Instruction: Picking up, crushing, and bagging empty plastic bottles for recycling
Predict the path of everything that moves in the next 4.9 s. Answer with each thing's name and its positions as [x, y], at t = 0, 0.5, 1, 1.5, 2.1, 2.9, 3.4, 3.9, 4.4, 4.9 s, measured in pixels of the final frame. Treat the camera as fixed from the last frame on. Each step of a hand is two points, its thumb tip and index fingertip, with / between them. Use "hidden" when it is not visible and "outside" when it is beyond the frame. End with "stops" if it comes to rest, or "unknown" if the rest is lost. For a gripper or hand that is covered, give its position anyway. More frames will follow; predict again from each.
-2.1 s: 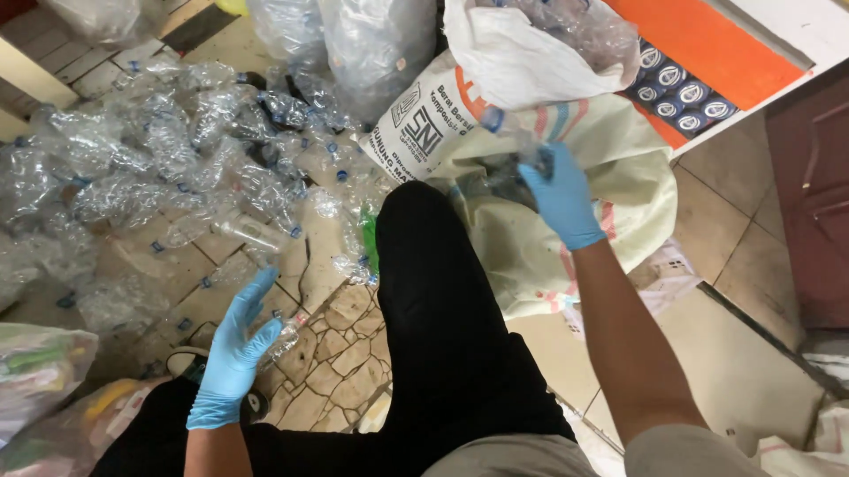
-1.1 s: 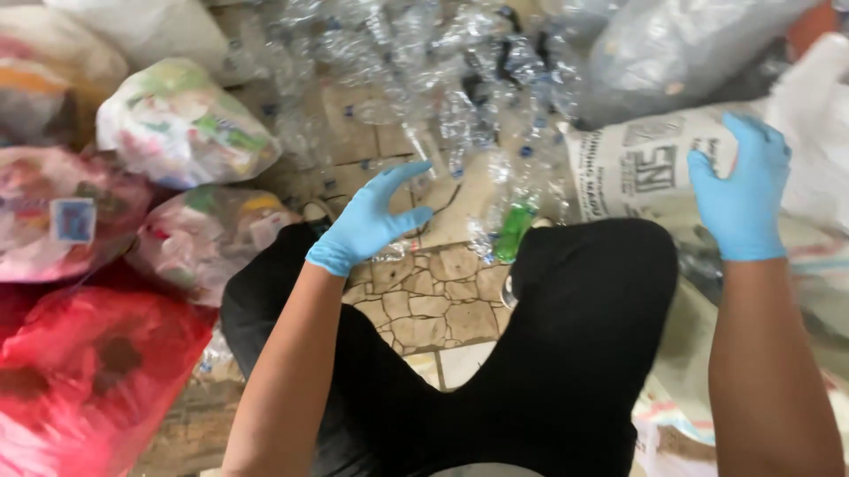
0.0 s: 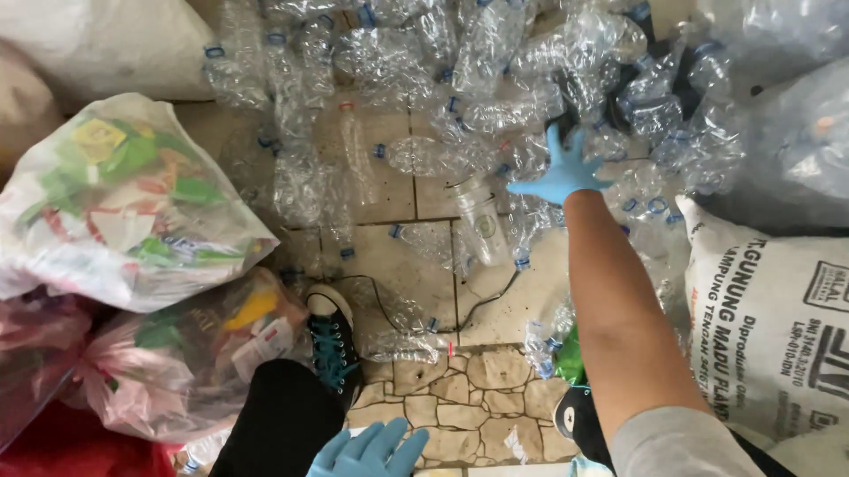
large clear plastic bottle with blue neck: [528, 212] [490, 280] [461, 340] [521, 321] outside outside outside outside outside outside
left hand: [409, 463]/[416, 432] outside/[419, 420] [458, 449]/[442, 406] [463, 387]/[436, 311] [439, 337]/[403, 283] [402, 308]/[394, 302] [382, 420]/[389, 393] [468, 473]/[479, 433] [443, 314]/[435, 312] [406, 342]/[405, 327]
right hand: [511, 190]/[551, 124] [464, 283]/[486, 232] [474, 318]/[477, 313] [545, 273]/[549, 263] [528, 368]/[520, 363] [480, 397]/[490, 405] outside outside/[449, 470] [436, 424]/[479, 383] [426, 431]/[474, 398]

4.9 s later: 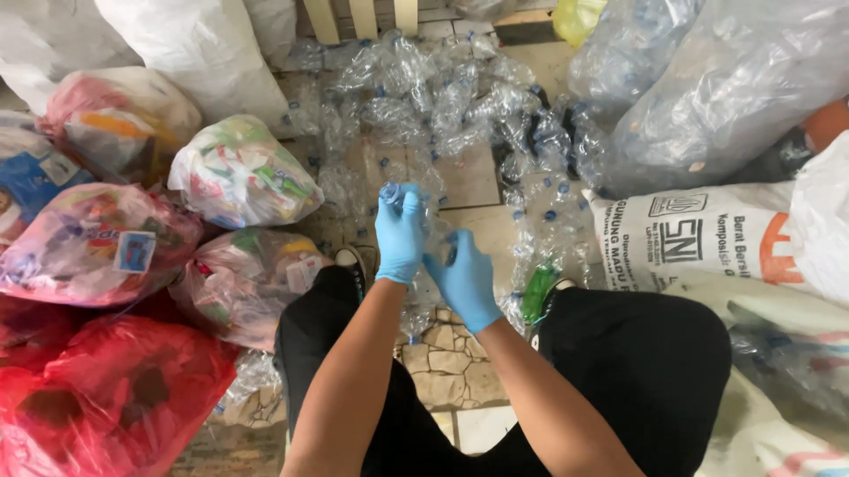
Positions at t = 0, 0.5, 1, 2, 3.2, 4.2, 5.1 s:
large clear plastic bottle with blue neck: [427, 238] [453, 271] [449, 280] [450, 269] [451, 253] [746, 302] [664, 326]
left hand: [409, 191]/[407, 193] [442, 208]/[439, 204] [461, 220]/[449, 216] [441, 215]/[461, 214] [447, 224]/[444, 217] [423, 242]/[426, 235] [691, 409]/[718, 375]
right hand: [421, 262]/[446, 242] [450, 248]/[436, 246] [425, 288]/[440, 258] [493, 287]/[417, 278] [427, 274]/[457, 230] [730, 333]/[776, 283] [668, 365]/[681, 316]

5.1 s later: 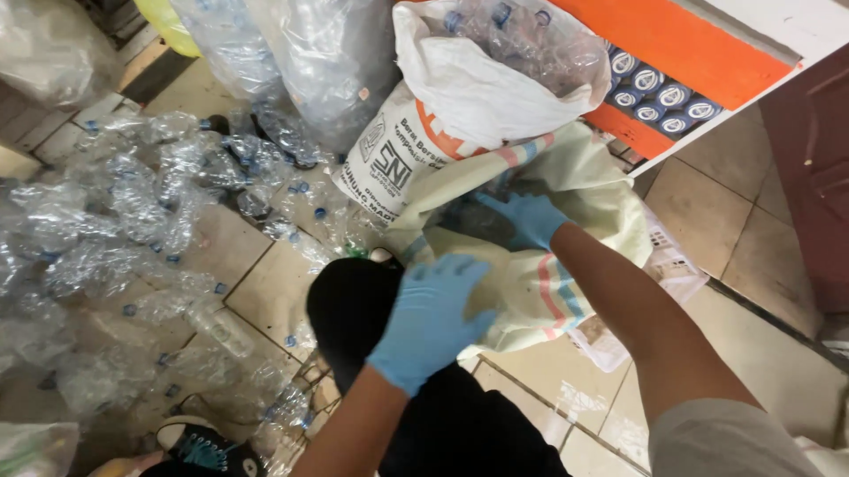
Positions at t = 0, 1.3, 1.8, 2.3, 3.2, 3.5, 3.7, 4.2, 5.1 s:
clear plastic bottle with blue neck: hidden hidden hidden hidden hidden hidden hidden [337, 313] [249, 308]
pale green woven sack with red and blue stripes: [531, 238] [538, 257] [555, 251] [542, 253] [529, 228] stops
left hand: [485, 313]/[486, 265] [468, 219]/[447, 183] [500, 123]/[489, 121] [475, 180]/[449, 132] [484, 328]/[494, 270] [301, 306]/[265, 246] [202, 355]/[159, 323] [178, 386]/[135, 368] [212, 364]/[156, 343]
right hand: [502, 239]/[482, 193] [485, 261]/[470, 210] [458, 262]/[467, 239] [464, 239]/[473, 213] [602, 253]/[591, 236] [431, 231]/[388, 198] [241, 267]/[221, 245] [328, 353]/[332, 353] [274, 328]/[285, 322]

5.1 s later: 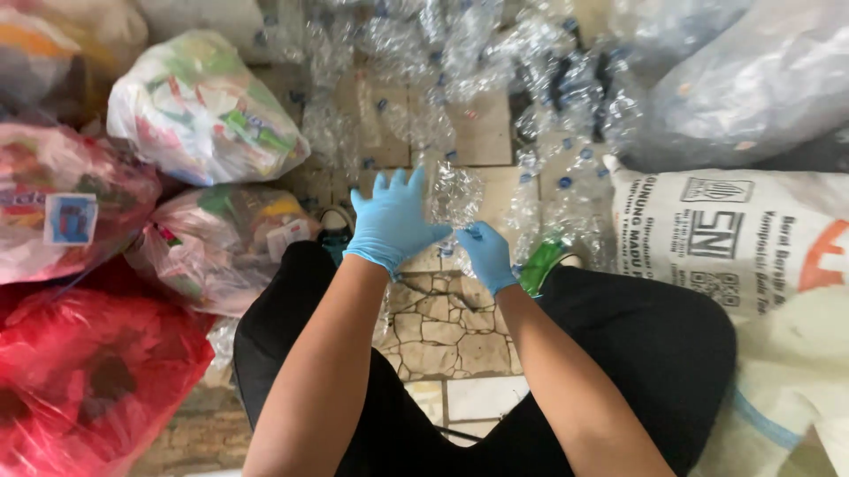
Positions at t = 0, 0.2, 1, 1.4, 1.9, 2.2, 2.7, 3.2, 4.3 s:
clear plastic bottle with blue neck: [455, 201] [495, 174] [479, 256] [440, 263] [440, 263] [448, 270] [449, 257] [450, 280] [490, 226]
left hand: [450, 233]/[421, 170] [459, 256]/[423, 166] [474, 255]/[469, 224] [477, 245]/[451, 230] [459, 226]/[443, 218] [481, 245]/[466, 237] [463, 229]/[455, 212] [485, 255]/[476, 236] [497, 234]/[474, 193]
right hand: [456, 235]/[464, 239] [483, 206]/[481, 205] [480, 274]/[483, 227] [431, 286]/[451, 272] [445, 283]/[437, 254] [446, 287]/[436, 273] [445, 279]/[445, 261] [446, 291]/[440, 294] [486, 244]/[497, 224]

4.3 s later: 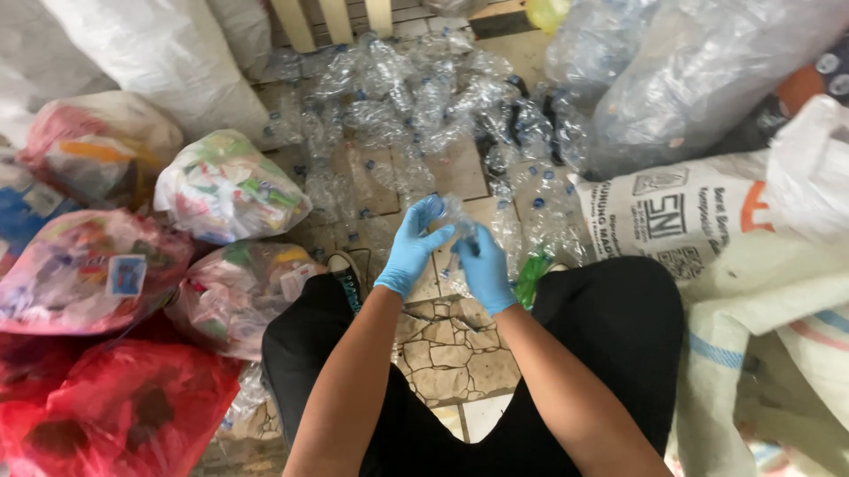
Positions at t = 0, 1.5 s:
left hand: [459, 231]/[437, 204] [420, 220]/[408, 192]
right hand: [455, 244]/[462, 227] [511, 171]/[505, 157]

